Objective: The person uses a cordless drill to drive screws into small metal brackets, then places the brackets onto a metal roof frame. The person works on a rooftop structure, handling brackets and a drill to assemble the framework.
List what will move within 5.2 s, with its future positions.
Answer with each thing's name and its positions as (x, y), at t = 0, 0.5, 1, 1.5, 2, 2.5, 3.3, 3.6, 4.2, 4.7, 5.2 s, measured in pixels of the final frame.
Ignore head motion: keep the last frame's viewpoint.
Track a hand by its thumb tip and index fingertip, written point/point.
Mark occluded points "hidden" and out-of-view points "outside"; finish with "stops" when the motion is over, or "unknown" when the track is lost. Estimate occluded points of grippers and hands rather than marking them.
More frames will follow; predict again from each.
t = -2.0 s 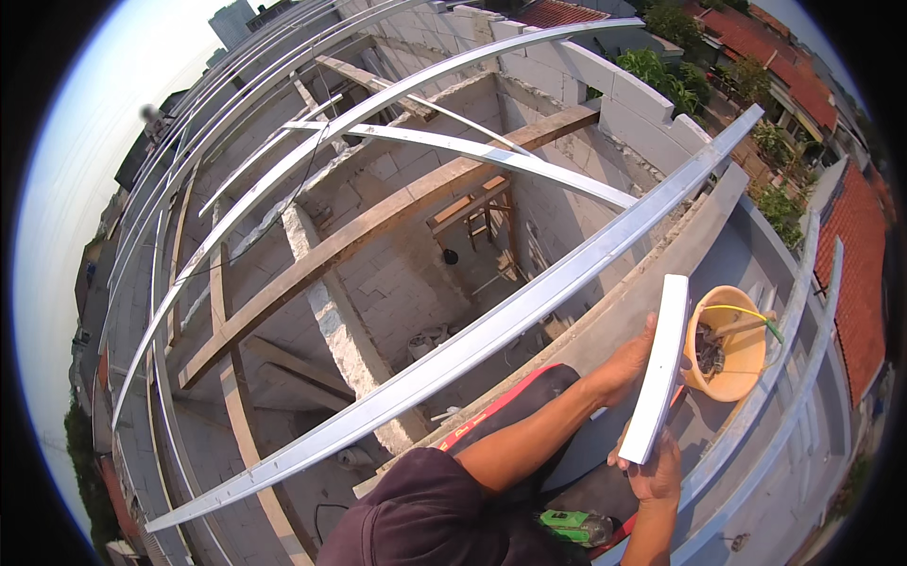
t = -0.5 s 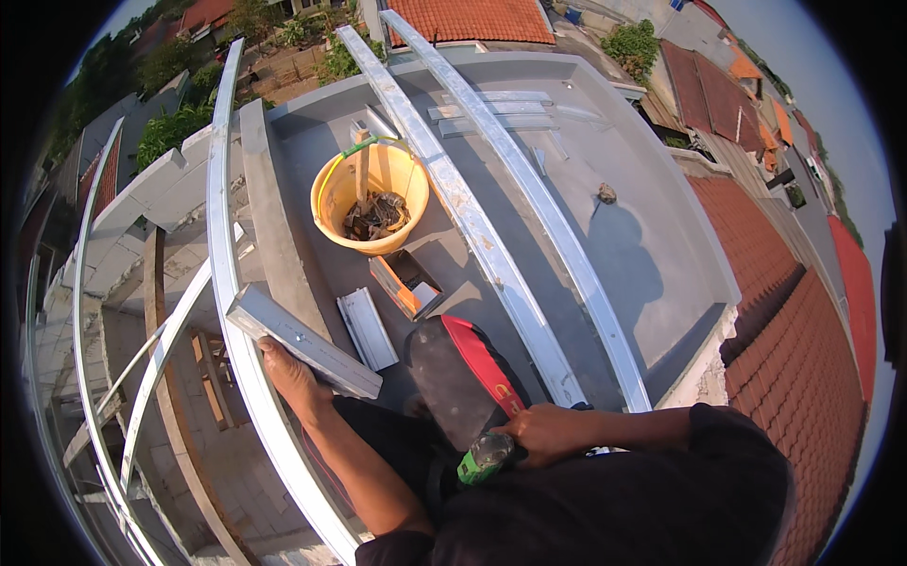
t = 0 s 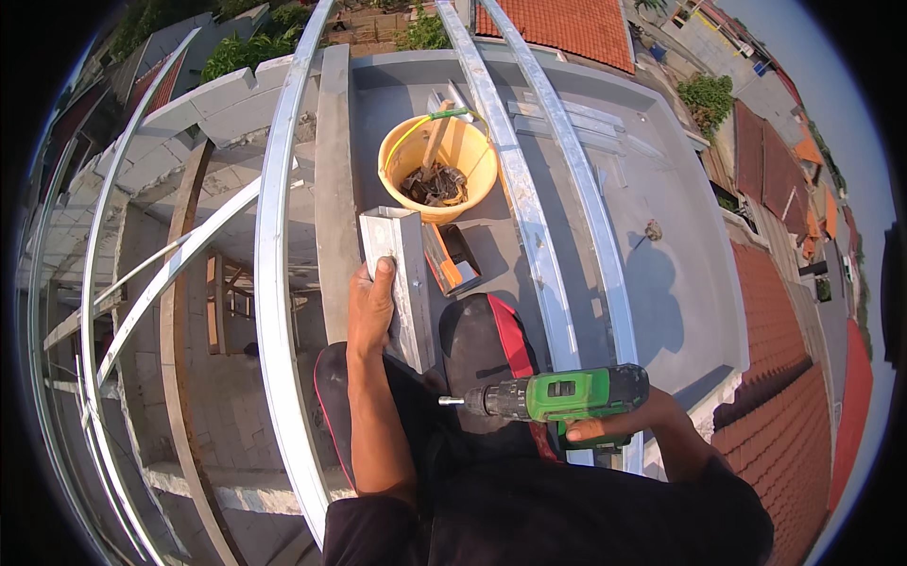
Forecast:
short silver metal bracket: (401, 287) (458, 295) (459, 298) (461, 307) (462, 307) (464, 309) (464, 307) (464, 307) (462, 308) (368, 279) (389, 272)
green cordless drill: (567, 396) (582, 374) (574, 368) (577, 378) (574, 374) (571, 377) (581, 370) (581, 374) (601, 368) (543, 395) (530, 399)
left hand: (386, 256)/(400, 259) (456, 267)/(461, 274) (457, 265)/(463, 277) (467, 274)/(466, 288) (468, 272)/(465, 289) (474, 274)/(468, 292) (472, 277)/(466, 287) (473, 277)/(468, 286) (471, 274)/(465, 292) (330, 242)/(368, 251) (375, 240)/(372, 259)
right hand: (565, 436)/(557, 416) (564, 400)/(563, 363) (558, 392)/(559, 368) (583, 381)/(573, 360) (569, 383)/(573, 363) (584, 374)/(570, 354) (564, 398)/(563, 373) (568, 398)/(565, 370) (586, 400)/(587, 377) (555, 425)/(533, 422) (540, 421)/(524, 424)

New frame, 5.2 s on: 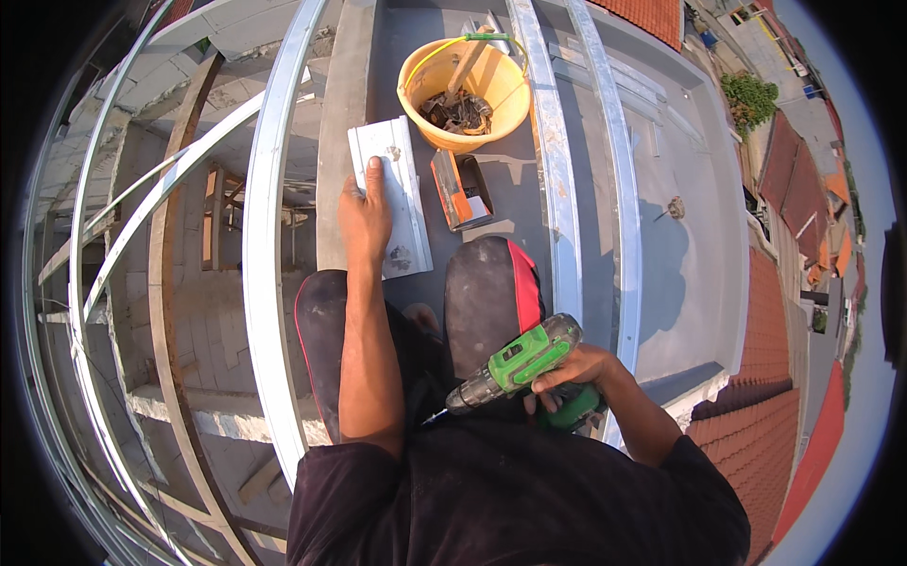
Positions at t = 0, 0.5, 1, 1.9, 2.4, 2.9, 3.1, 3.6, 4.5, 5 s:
green cordless drill: (527, 362) (525, 362) (534, 361) (625, 325) (616, 294) (493, 214) (491, 231) (483, 254) (493, 251) (493, 251)
left hand: (381, 159)/(376, 180) (396, 172)/(373, 183) (449, 399)/(430, 377) (475, 224)/(449, 237) (426, 229)/(399, 220) (355, 295)/(321, 271) (354, 294)/(322, 271) (354, 293)/(325, 268) (457, 383)/(411, 335) (291, 427)/(323, 418)
right hand: (534, 388)/(515, 387) (529, 392)/(515, 391) (537, 390)/(515, 387) (629, 351)/(594, 320) (599, 303)/(588, 293) (484, 233)/(504, 224) (485, 251)/(505, 238) (476, 276)/(502, 257) (581, 489)/(611, 425) (715, 501)/(727, 457)

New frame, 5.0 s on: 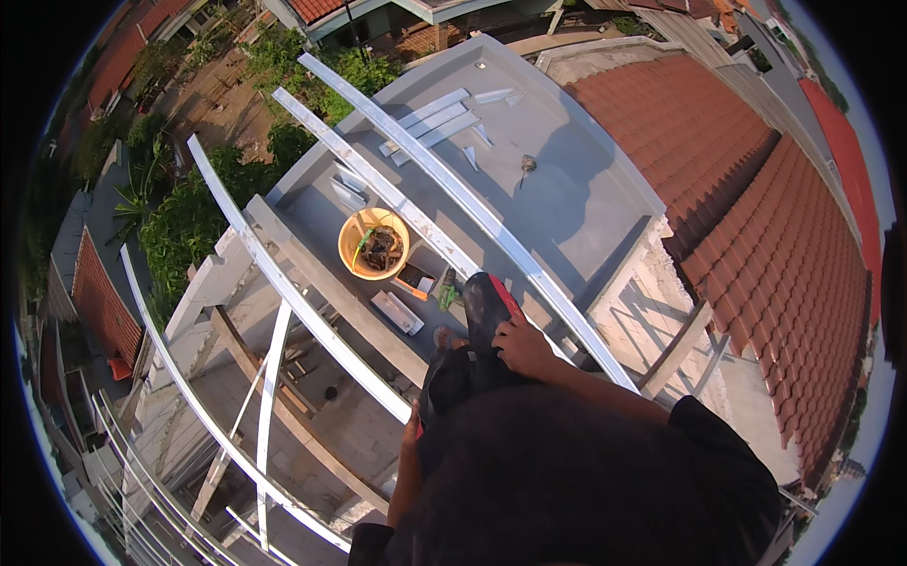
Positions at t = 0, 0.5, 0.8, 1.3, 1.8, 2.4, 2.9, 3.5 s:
left hand: (420, 403)/(428, 400) (435, 369)/(435, 360) (471, 329)/(466, 325) (525, 251)/(521, 254) (510, 217)/(507, 219) (486, 175)/(482, 184) (514, 175)/(519, 179) (522, 169)/(521, 177)
right hand: (502, 359)/(497, 347) (541, 298)/(539, 276) (581, 241)/(574, 229) (649, 213)/(647, 213) (632, 173)/(629, 178) (589, 107)/(586, 112) (575, 64)/(573, 69) (557, 53)/(557, 58)

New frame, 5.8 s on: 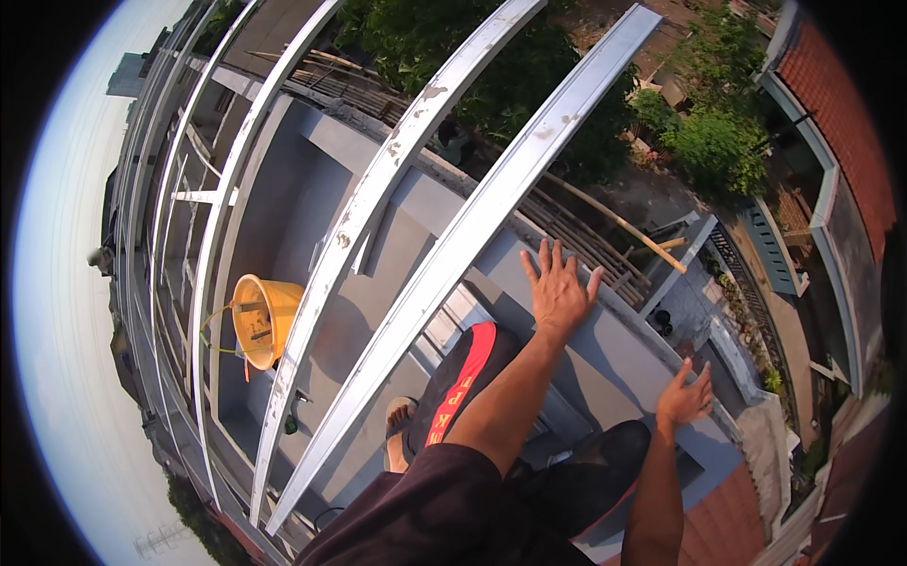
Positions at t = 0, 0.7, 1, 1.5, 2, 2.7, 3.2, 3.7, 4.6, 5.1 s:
right hand: (688, 361)/(710, 364) (683, 365)/(702, 367) (682, 365)/(701, 367) (680, 368)/(697, 369) (685, 357)/(698, 363) (685, 357)/(698, 365) (680, 365)/(693, 370) stops

